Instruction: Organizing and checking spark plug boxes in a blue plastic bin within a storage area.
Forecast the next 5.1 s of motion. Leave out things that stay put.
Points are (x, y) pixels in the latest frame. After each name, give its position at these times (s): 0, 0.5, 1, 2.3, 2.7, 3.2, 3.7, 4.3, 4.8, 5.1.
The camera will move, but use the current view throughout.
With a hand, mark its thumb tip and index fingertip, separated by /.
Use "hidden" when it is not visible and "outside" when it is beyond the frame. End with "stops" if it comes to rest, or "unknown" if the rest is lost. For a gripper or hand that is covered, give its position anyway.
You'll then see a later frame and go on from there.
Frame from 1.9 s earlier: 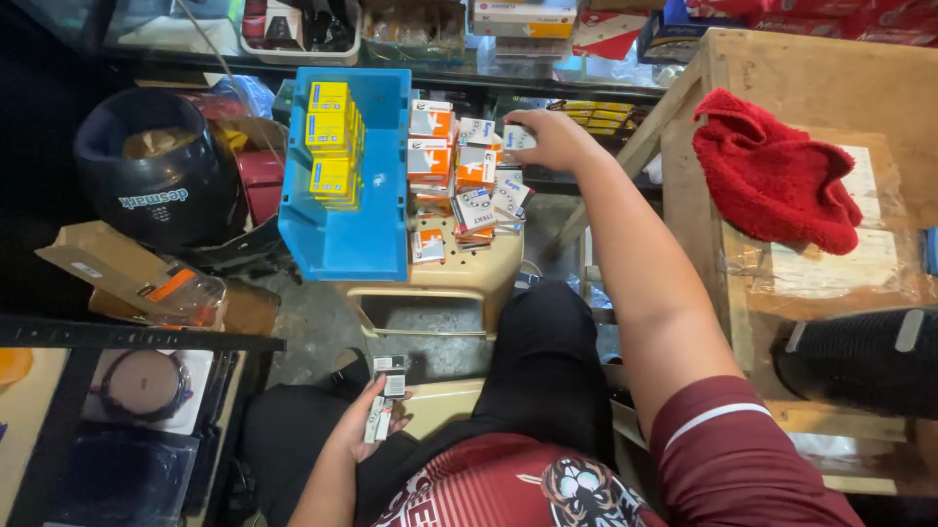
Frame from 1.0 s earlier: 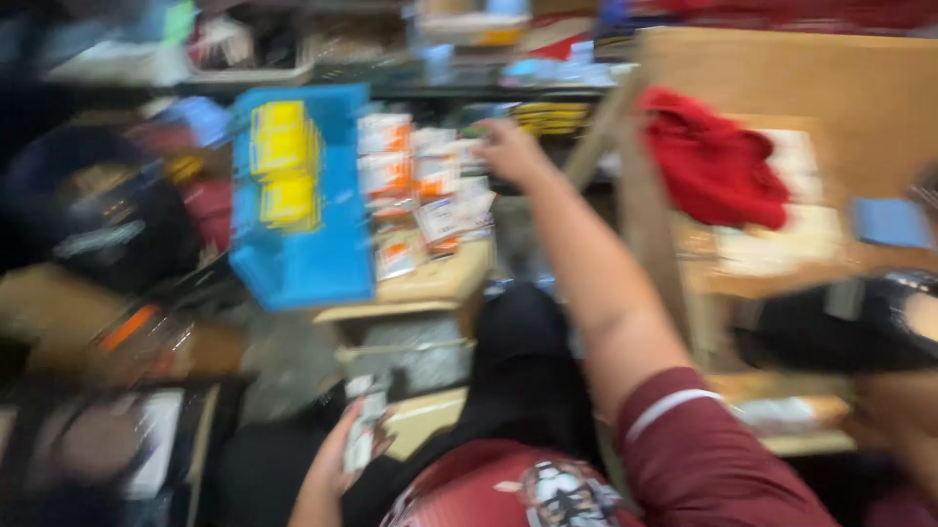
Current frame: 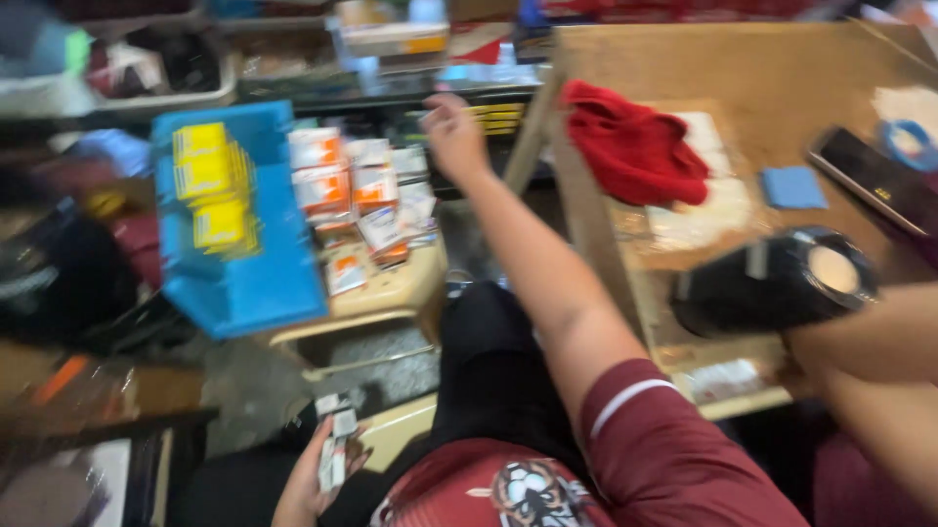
orange and white box: (321, 187) (321, 187) (314, 188) (318, 220) (343, 309) (325, 292) stops
left hand: (326, 422)/(352, 422) (321, 426)/(341, 420) (320, 422)/(337, 419) (317, 425)/(337, 423) (321, 420)/(328, 419) (322, 422)/(331, 417) (322, 420)/(329, 415) (323, 421)/(331, 419) stops
right hand: (433, 121)/(429, 104) (328, 233)/(278, 137) (318, 227)/(285, 175) (302, 261)/(297, 184) (341, 332)/(330, 288) (325, 314)/(308, 275) (318, 309)/(320, 299) (338, 296)/(332, 287) (331, 235)/(328, 191) (331, 234)/(340, 199)

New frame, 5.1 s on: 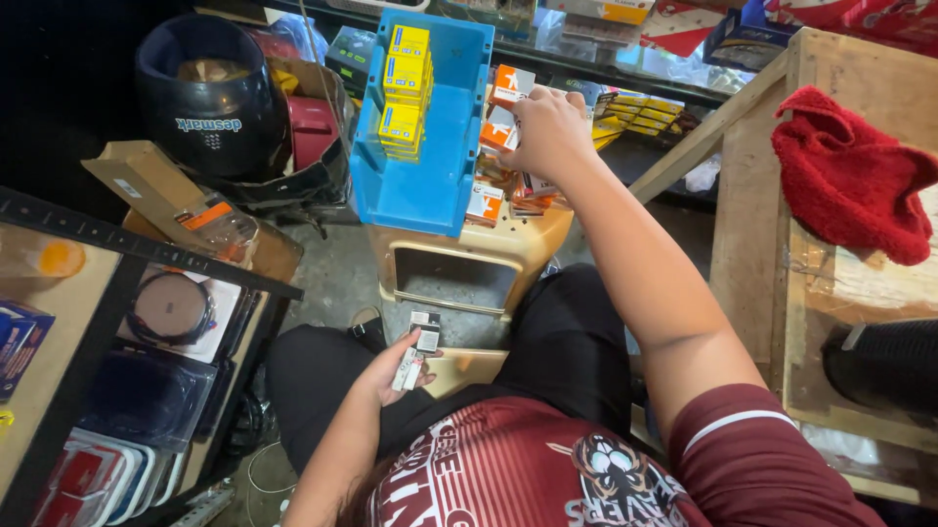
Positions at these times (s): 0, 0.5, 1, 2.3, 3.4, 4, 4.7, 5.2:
orange and white box: (501, 130) (500, 229) (486, 215) (487, 194) stops
orange and white box: hidden (501, 140) (501, 140) (503, 136) (578, 114) stops
small yellow box: hidden hidden hidden (494, 141) (494, 141) (491, 140) (496, 156) (462, 156)
right hand: (501, 156)/(521, 126) (484, 260)/(505, 205) (481, 236)/(499, 196) (510, 155)/(525, 140) (558, 93)/(557, 72) (503, 165)/(517, 129) (486, 173)/(502, 141) (471, 163)/(489, 131)

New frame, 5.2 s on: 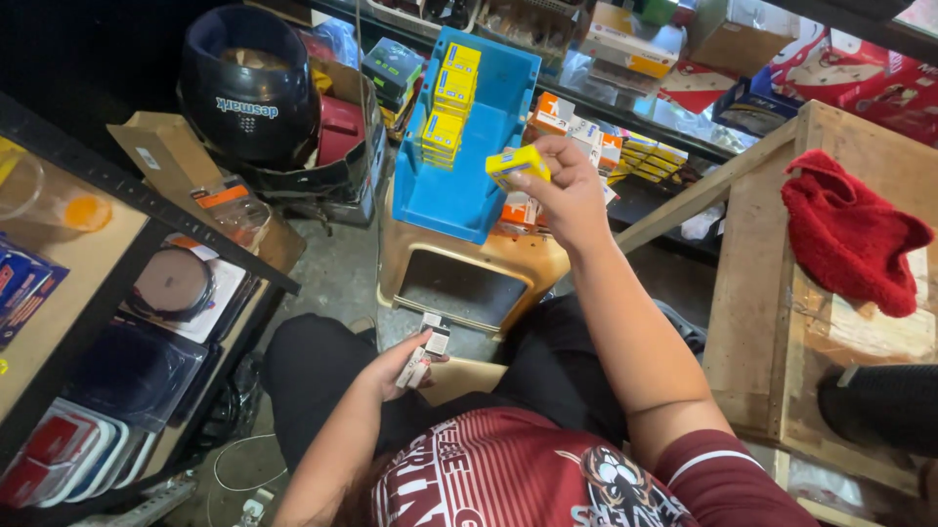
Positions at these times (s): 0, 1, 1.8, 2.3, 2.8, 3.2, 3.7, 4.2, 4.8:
small yellow box: (517, 165) (443, 126) stops
small yellow box: hidden (535, 166) (535, 166) (534, 154) (533, 142) (554, 160) (554, 167) (537, 186) (507, 216)
right hand: (519, 174)/(539, 147) (442, 151)/(448, 106) (529, 96)/(543, 97) (542, 161)/(544, 152) (541, 167)/(548, 133) (549, 192)/(559, 133) (611, 169)/(547, 156) (568, 151)/(537, 168) (494, 234)/(515, 205)

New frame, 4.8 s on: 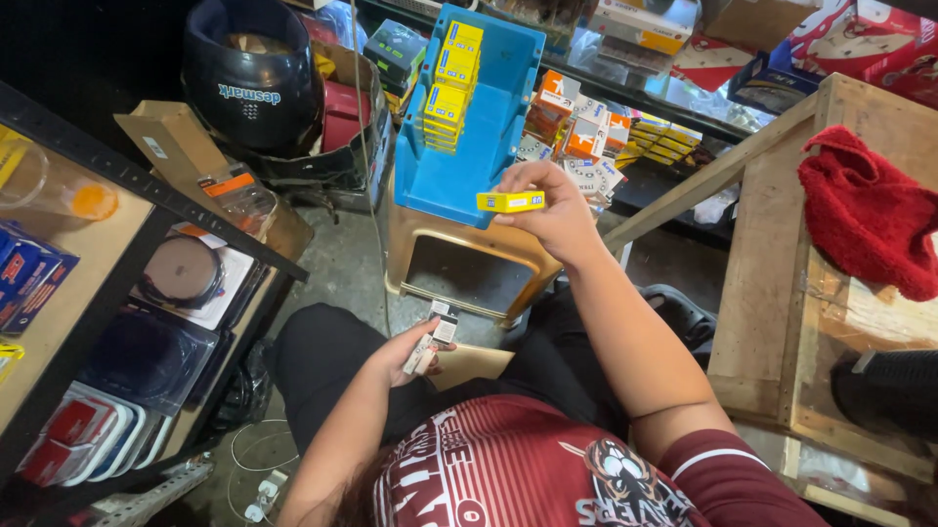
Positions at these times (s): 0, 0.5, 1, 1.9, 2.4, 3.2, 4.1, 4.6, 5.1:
bunch of small white and black boxes: (429, 340) (429, 341) (431, 339) (432, 337) (433, 341) (458, 315) (445, 343) (393, 344) (413, 356)
small yellow box: (510, 201) (525, 193) (467, 132) (445, 91) stops
white and black Koyo box: hidden hidden hidden hidden hidden (480, 280) (491, 303) (520, 296) (535, 278)
left hand: (436, 320)/(434, 321) (439, 318)/(435, 320) (434, 320)/(444, 325) (434, 318)/(449, 320) (442, 317)/(433, 319) (459, 293)/(465, 276) (436, 288)/(489, 306) (377, 302)/(409, 318) (410, 320)/(426, 343)
right hand: (498, 220)/(519, 190) (516, 210)/(523, 178) (470, 171)/(472, 107) (449, 116)/(457, 103) (643, 210)/(635, 219) (480, 329)/(486, 262) (479, 339)/(488, 279) (522, 301)/(500, 266) (564, 262)/(508, 266)

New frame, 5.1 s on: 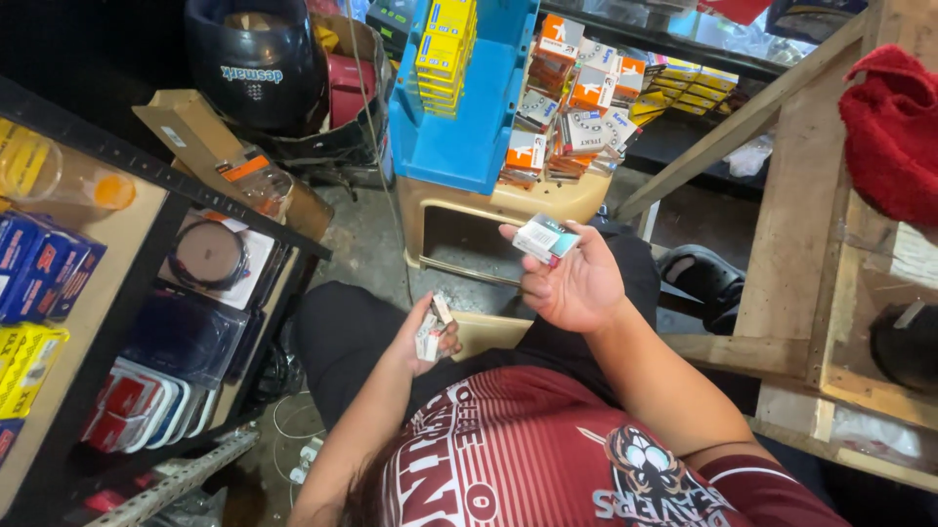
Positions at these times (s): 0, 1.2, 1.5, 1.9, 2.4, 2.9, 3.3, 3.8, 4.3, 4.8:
bunch of small white and black boxes: (432, 328) (443, 326) (444, 327) (447, 325) (448, 327) (445, 328) (447, 327) (448, 327) (460, 308) (463, 312)
white and black Koyo box: (544, 239) (516, 165) (497, 53) hidden hidden hidden hidden (479, 58) stops
white and black Koyo box: hidden hidden hidden hidden hidden hidden hidden (458, 305) (482, 260) (481, 262)
left hand: (427, 292)/(445, 315) (441, 290)/(457, 317) (442, 291)/(461, 318) (444, 291)/(462, 319) (449, 292)/(464, 317) (447, 293)/(462, 315) (449, 292)/(463, 319) (449, 296)/(457, 316) (468, 263)/(477, 263) (467, 263)/(479, 263)
right hand: (576, 221)/(515, 229) (525, 181)/(528, 155) (521, 67)/(516, 40) (499, 27)/(512, 24) (494, 34)/(507, 38) (498, 35)/(505, 44) (500, 43)/(508, 39) (558, 132)/(558, 127) (501, 291)/(493, 239) (482, 304)/(485, 242)

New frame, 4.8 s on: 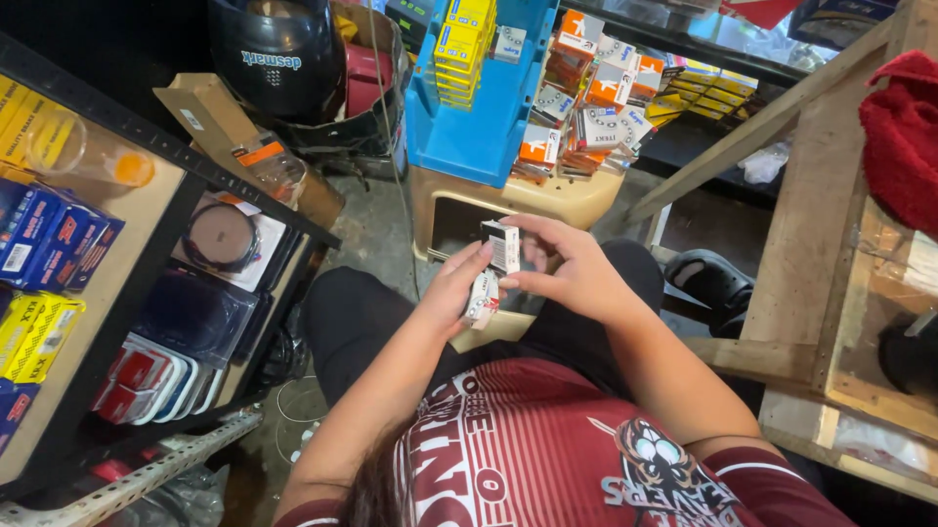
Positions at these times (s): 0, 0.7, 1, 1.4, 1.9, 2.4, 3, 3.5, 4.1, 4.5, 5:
bunch of small white and black boxes: (481, 296) (473, 305) (444, 319) (449, 319) (452, 319) (453, 318) (444, 299) (475, 264) (478, 281) (483, 317) (478, 317)
white and black Koyo box: (501, 246) (484, 249) (503, 84) (511, 42) (508, 46) (507, 42) stops
left hand: (487, 247)/(498, 248) (476, 255)/(491, 248) (441, 282)/(457, 274) (457, 287)/(469, 282) (457, 286)/(474, 282) (455, 284)/(475, 283) (433, 262)/(450, 282) (470, 229)/(480, 232) (457, 236)/(473, 242) (475, 268)/(485, 282) (486, 304)/(488, 292)
right hand: (503, 286)/(507, 225) (507, 265)/(497, 240) (527, 106)/(524, 75) (533, 18)/(538, 35) (517, 38)/(522, 33) (519, 46)/(529, 46) (551, 147)/(549, 136) (477, 301)/(475, 230) (482, 308)/(478, 250) (479, 343)/(473, 295) (605, 210)/(601, 202)

